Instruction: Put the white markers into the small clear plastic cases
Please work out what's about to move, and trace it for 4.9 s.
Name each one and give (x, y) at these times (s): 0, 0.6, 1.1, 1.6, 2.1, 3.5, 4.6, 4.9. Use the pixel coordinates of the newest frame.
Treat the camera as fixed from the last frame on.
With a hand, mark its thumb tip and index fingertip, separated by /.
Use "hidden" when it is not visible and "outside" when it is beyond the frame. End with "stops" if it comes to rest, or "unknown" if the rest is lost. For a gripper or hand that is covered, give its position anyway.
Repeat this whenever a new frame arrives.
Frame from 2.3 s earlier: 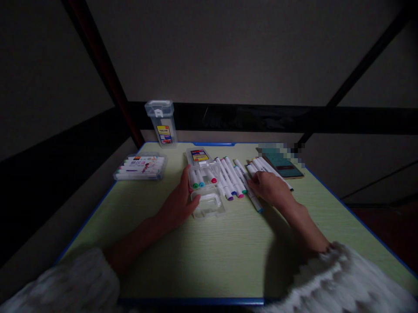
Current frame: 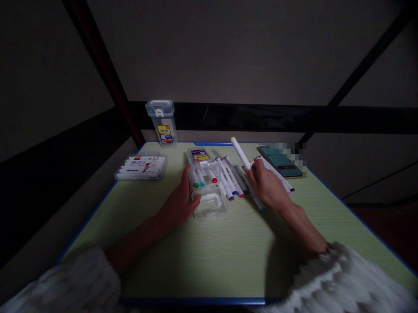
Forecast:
white marker with yellow ends: (248, 165) (244, 163) (240, 162) (232, 169) (225, 176) stops
left hand: (200, 196)/(190, 166) (199, 195)/(189, 164) (196, 192)/(188, 165) (194, 188)/(187, 166) (195, 192)/(190, 169) stops
right hand: (246, 170)/(250, 172) (244, 170)/(246, 171) (242, 171)/(244, 172) (238, 178)/(238, 177) (234, 185)/(232, 184) (233, 188)/(232, 187) stops

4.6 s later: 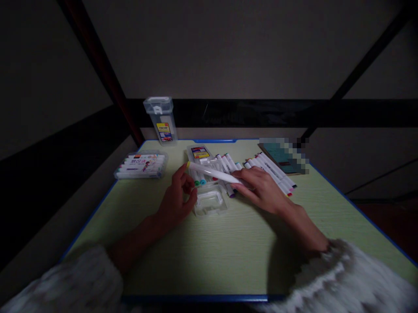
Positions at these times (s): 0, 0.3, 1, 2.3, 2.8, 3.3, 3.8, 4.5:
white marker with yellow ends: (223, 176) (223, 176) (224, 178) (226, 174) (230, 173) (234, 170) (234, 169) (240, 168)
left hand: (195, 190)/(189, 164) (196, 189)/(189, 164) (196, 190)/(192, 165) (195, 189)/(191, 167) (194, 189)/(193, 170) (195, 190)/(195, 173) (194, 192)/(196, 175) (195, 193)/(201, 181)
right hand: (233, 186)/(231, 183) (232, 186)/(230, 183) (231, 188)/(230, 186) (234, 180)/(236, 177) (236, 177)/(241, 173) (240, 171)/(240, 167) (239, 171)/(238, 166) (246, 166)/(245, 165)

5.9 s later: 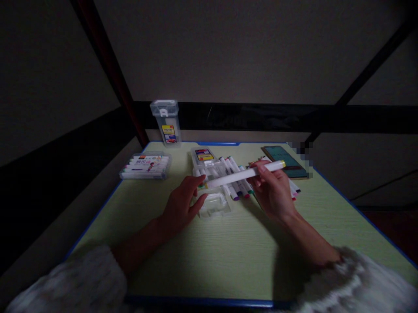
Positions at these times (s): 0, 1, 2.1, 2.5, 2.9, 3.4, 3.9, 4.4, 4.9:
white marker with yellow ends: (246, 174) (242, 181) (224, 191) (217, 201) (218, 201) (218, 201) (225, 203) (223, 209) (223, 206)
left hand: (205, 194)/(207, 178) (215, 213)/(216, 208) (222, 233)/(216, 217) (215, 222)/(215, 207) (212, 206)/(215, 185) (210, 205)/(215, 184) (209, 203)/(215, 181) (209, 204)/(215, 182) (209, 202)/(214, 178)
right hand: (257, 164)/(254, 168) (247, 172)/(240, 172) (220, 208)/(220, 210) (221, 214)/(216, 219) (223, 209)/(214, 217) (221, 210)/(218, 217) (227, 205)/(215, 195) (250, 246)/(215, 214) (248, 262)/(217, 209)

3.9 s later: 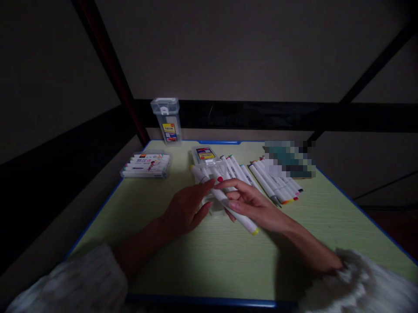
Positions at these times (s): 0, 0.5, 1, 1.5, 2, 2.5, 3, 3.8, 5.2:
white marker with yellow ends: (227, 203) (226, 210) (226, 207) (221, 198) (220, 193) (218, 187) stops
right hand: (230, 205)/(217, 194) (254, 248)/(217, 214) (252, 264)/(220, 209) (237, 246)/(215, 202) (234, 230)/(213, 196) (229, 214)/(215, 193) (230, 215)/(216, 194) (228, 214)/(215, 194) (221, 215)/(214, 197)

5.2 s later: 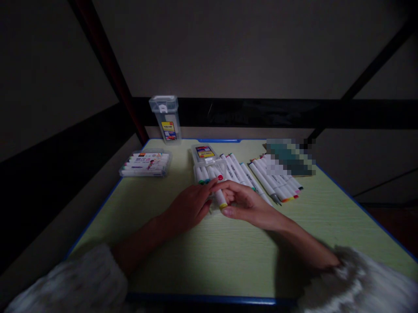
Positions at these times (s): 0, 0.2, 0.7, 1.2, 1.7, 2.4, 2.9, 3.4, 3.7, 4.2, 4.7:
right hand: (221, 214)/(213, 195) (221, 214)/(213, 195) (220, 214)/(215, 197) (221, 214)/(214, 197) (220, 214)/(214, 196) (220, 215)/(214, 197) (220, 212)/(214, 201) (219, 205)/(211, 197) (220, 200)/(211, 194) stops

